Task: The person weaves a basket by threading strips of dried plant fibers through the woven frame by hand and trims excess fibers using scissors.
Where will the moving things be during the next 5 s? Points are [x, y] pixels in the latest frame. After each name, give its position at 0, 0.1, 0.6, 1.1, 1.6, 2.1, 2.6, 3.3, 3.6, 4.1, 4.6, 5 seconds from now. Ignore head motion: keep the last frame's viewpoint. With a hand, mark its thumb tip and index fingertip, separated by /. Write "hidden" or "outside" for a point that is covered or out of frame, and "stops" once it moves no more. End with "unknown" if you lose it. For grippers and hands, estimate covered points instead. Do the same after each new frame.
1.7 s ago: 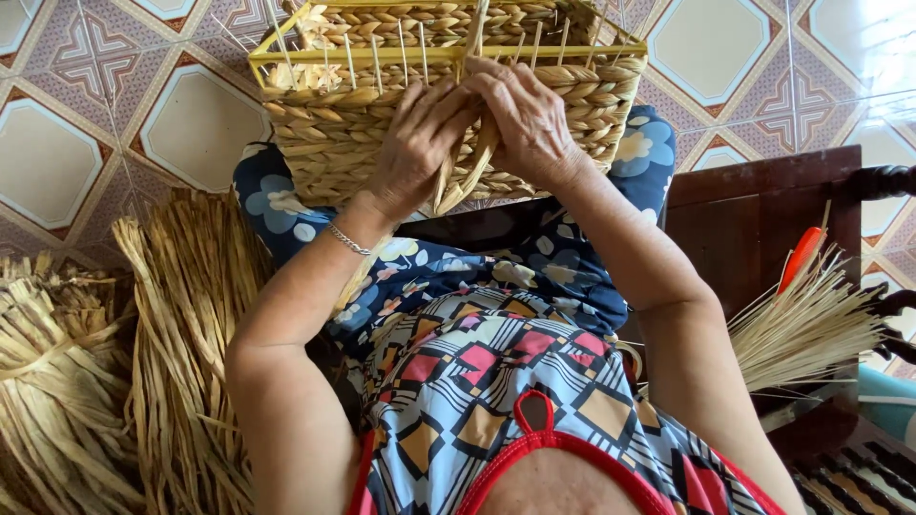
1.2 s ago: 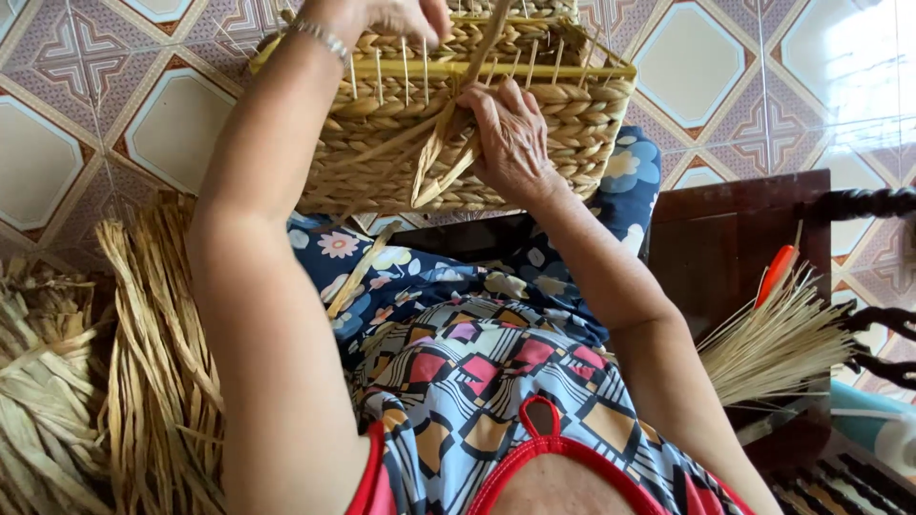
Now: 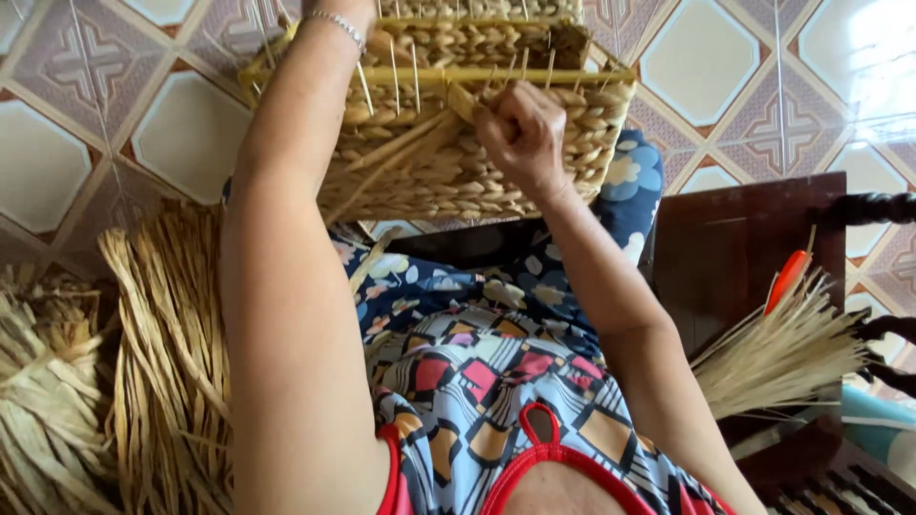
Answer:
woven basket with yellow wire frame: [444, 129] [444, 129] [448, 124] [453, 123] [455, 117] [446, 117] [449, 113] [452, 112] [450, 112] [452, 117] [458, 115] [464, 114]
long dried fiber strip: [461, 100] [387, 51] [457, 86] [386, 70] [309, 52] [226, 33] [293, 33] [293, 33] [347, 87] [389, 113] [373, 155] [325, 124]
dried fiber strip: [389, 154] [390, 154] [384, 153] [355, 149] [355, 157] [355, 157] [355, 157] [332, 233] [378, 207] [385, 184] [383, 187] [386, 176]
right hand: [478, 107]/[499, 122] [479, 99]/[501, 121] [473, 91]/[500, 109] [525, 98]/[518, 85] [481, 78]/[473, 18] [478, 80]/[470, 30] [474, 62]/[462, 32] [473, 69]/[467, 63] [452, 61]/[449, 56] [453, 67]/[457, 58] [460, 62]/[461, 56] [460, 65]/[460, 51]

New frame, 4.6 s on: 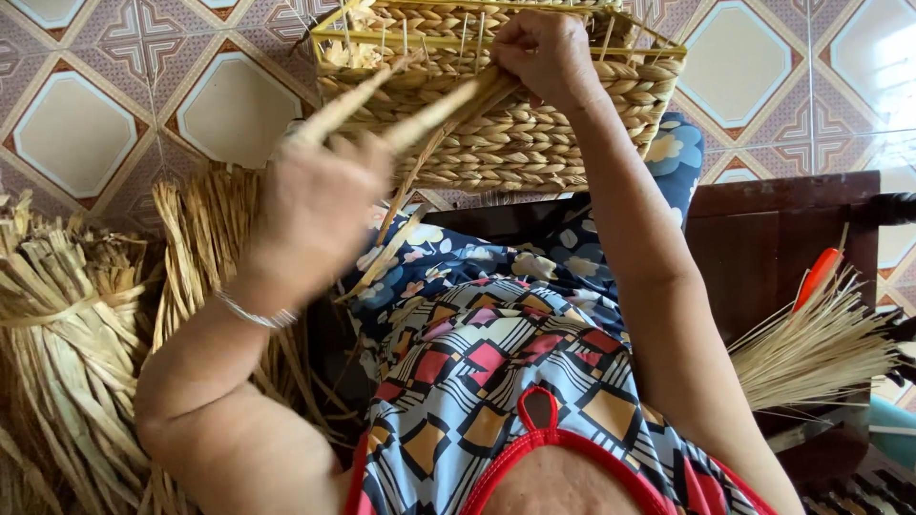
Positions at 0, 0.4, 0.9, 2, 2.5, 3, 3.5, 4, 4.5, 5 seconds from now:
long dried fiber strip: [408, 132] [361, 97] [323, 96] [327, 157] [319, 161] [311, 164] [235, 80] [387, 8] [306, 82] [324, 66]
dried fiber strip: [422, 157] [426, 146] [451, 102] [421, 15] [335, 57] [422, 67] [416, 94] [410, 120] [405, 146] [414, 94]
left hand: [369, 151]/[348, 145] [255, 123]/[247, 100] [429, 102]/[439, 97] [473, 78]/[466, 81] [423, 69]/[434, 51] [445, 117]/[418, 69] [439, 80]/[434, 59] [460, 45]/[467, 41] [417, 69]/[415, 48] [425, 120]/[416, 116]
right hand: [500, 45]/[502, 39] [501, 49]/[502, 33] [507, 74]/[493, 52] [505, 62]/[505, 51] [482, 71]/[484, 67] [482, 50]/[481, 37] [479, 72]/[474, 60] [483, 61]/[488, 60] [466, 62]/[463, 64] [467, 39]/[463, 30]

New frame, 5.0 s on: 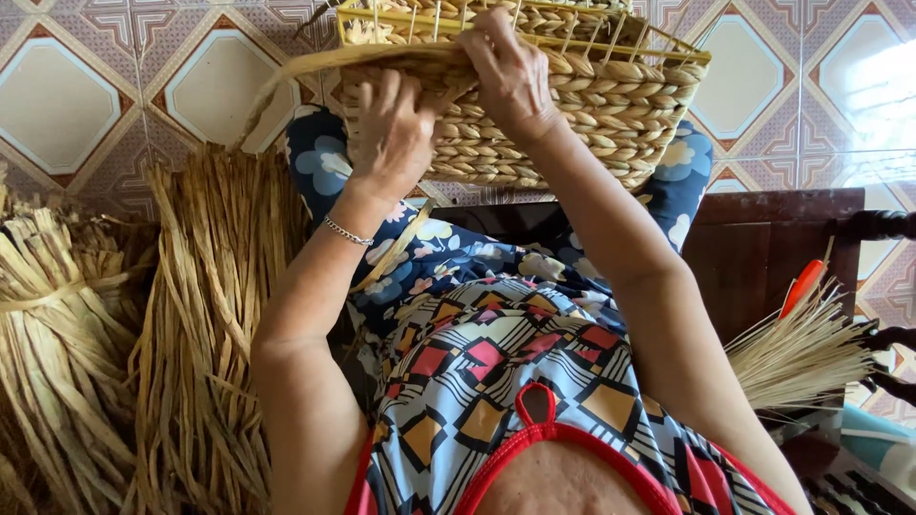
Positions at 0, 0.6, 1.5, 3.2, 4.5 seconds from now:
woven basket with yellow wire frame: [515, 97] [509, 103] [511, 102] [505, 117] [527, 98]
long dried fiber strip: [336, 60] [320, 90] [413, 126] [382, 161] [286, 130]
dried fiber strip: [447, 94] [393, 18] [413, 58] [382, 61] [421, 74]
left hand: [430, 121]/[421, 116] [443, 100]/[441, 86] [391, 66]/[400, 38] [302, 75]/[290, 73] [382, 75]/[389, 68]
right hand: [479, 42]/[475, 33] [482, 52]/[480, 50] [461, 61]/[462, 63] [485, 54]/[480, 47] [468, 56]/[452, 39]

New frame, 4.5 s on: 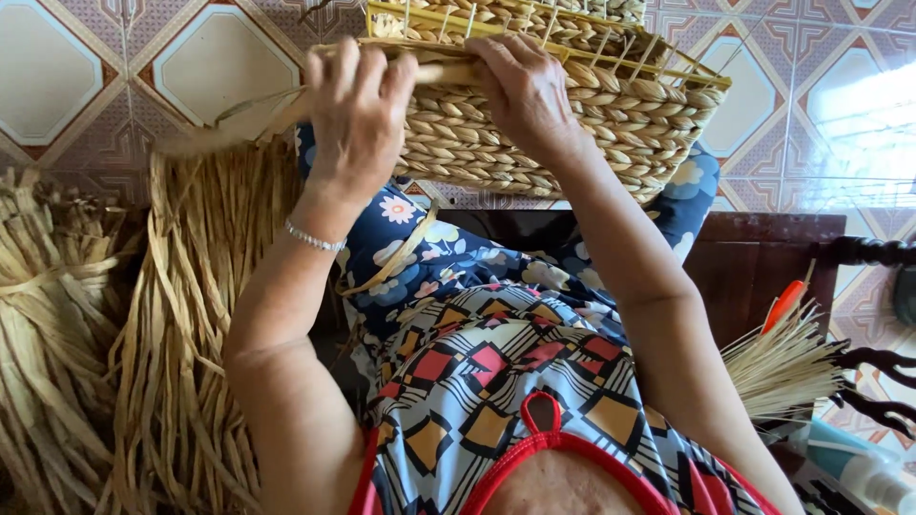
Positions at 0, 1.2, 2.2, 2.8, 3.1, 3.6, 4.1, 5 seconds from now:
long dried fiber strip: [293, 114] [307, 12] [318, 62] [325, 81] [323, 124] [374, 152] [380, 142] [416, 17]
dried fiber strip: [437, 72] [425, 128] [420, 82] [428, 18] [258, 53] [400, 58] [394, 58] hidden
left hand: [397, 69]/[405, 62] [434, 61]/[424, 50] [390, 79]/[395, 83] [447, 20]/[449, 22] [442, 72]/[434, 79] [381, 34]/outside [388, 53]/[367, 48] [429, 28]/[432, 23]
right hand: [486, 58]/[472, 40] [473, 59]/[467, 60] [461, 71]/[447, 48] [474, 54]/[477, 49] [468, 47]/[468, 34] [451, 55]/[459, 62] [452, 33]/[467, 27] [461, 55]/[457, 49]

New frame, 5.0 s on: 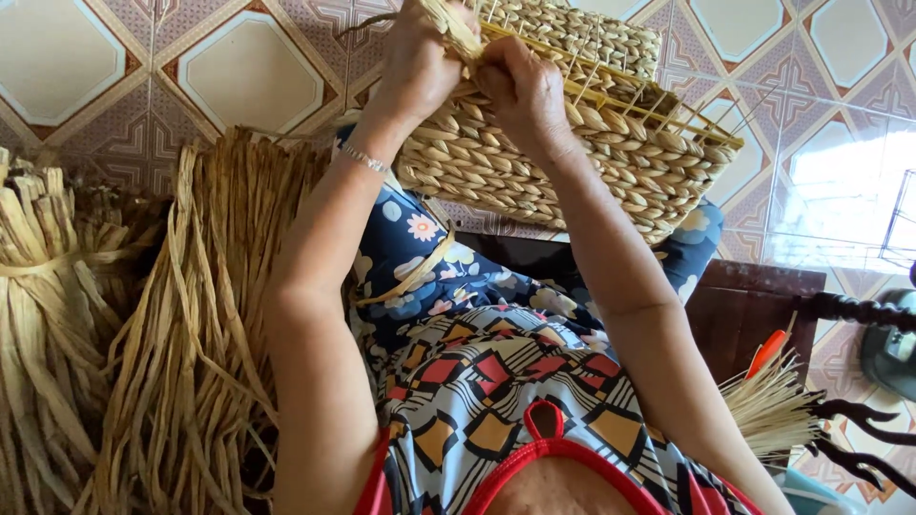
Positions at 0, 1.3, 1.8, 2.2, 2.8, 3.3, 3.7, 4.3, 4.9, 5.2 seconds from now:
woven basket with yellow wire frame: [561, 134] [564, 139] [582, 130] [576, 138] [570, 134] [569, 138] [567, 139] [563, 139] [566, 129] [566, 131]
long dried fiber strip: [451, 26] [366, 38] [384, 68] [383, 51] [435, 115] [428, 67] [410, 60] [397, 74] [397, 59] [427, 50]
dried fiber strip: hidden [405, 117] hidden hidden hidden hidden [405, 99] [403, 95] [396, 89] [405, 85]
left hand: [461, 37]/[466, 33] [399, 48]/[377, 43] [368, 67]/[368, 60] [332, 16]/[355, 3] [446, 95]/[442, 76] [425, 50]/[435, 51] [371, 28]/[378, 49] [359, 61]/[368, 63] [388, 34]/[391, 31] [427, 48]/[440, 45]
right hand: [489, 66]/[486, 60] [436, 55]/[450, 37] [437, 95]/[434, 51] [453, 87]/[455, 71] [458, 95]/[457, 85] [456, 96]/[442, 58] [469, 75]/[474, 70] [448, 67]/[468, 38] [441, 79]/[443, 43] [445, 82]/[443, 45]

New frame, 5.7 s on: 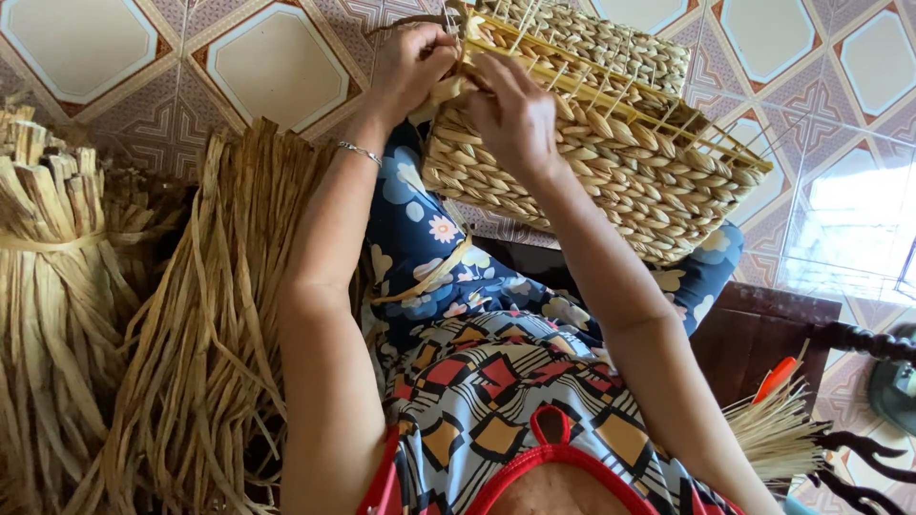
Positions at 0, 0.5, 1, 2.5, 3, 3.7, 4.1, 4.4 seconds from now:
woven basket with yellow wire frame: [594, 149] [595, 146] [594, 146] [560, 165] [573, 156] [590, 161] [583, 161] [593, 158]
long dried fiber strip: [458, 57] [448, 61] [459, 46] [408, 78] [407, 74] hidden hidden hidden
dried fiber strip: [444, 92] [431, 84] [436, 79] [396, 201] [388, 205] [414, 193] [438, 80] [451, 73]
dried fiber strip: hidden hidden hidden hidden [172, 197] [276, 116] [261, 92] [272, 52]
left hand: [452, 50]/[451, 52] [435, 36]/[431, 50] [440, 40]/[430, 43] [199, 170]/[178, 158] [360, 74]/[354, 77] [461, 117]/[435, 97] [403, 61]/[420, 48] [407, 45]/[420, 28]
right hand: [478, 85]/[477, 69] [498, 70]/[489, 41] [468, 63]/[456, 28] [437, 89]/[430, 60] [455, 83]/[448, 50] [466, 79]/[461, 48] [469, 74]/[459, 50] [454, 71]/[464, 46]

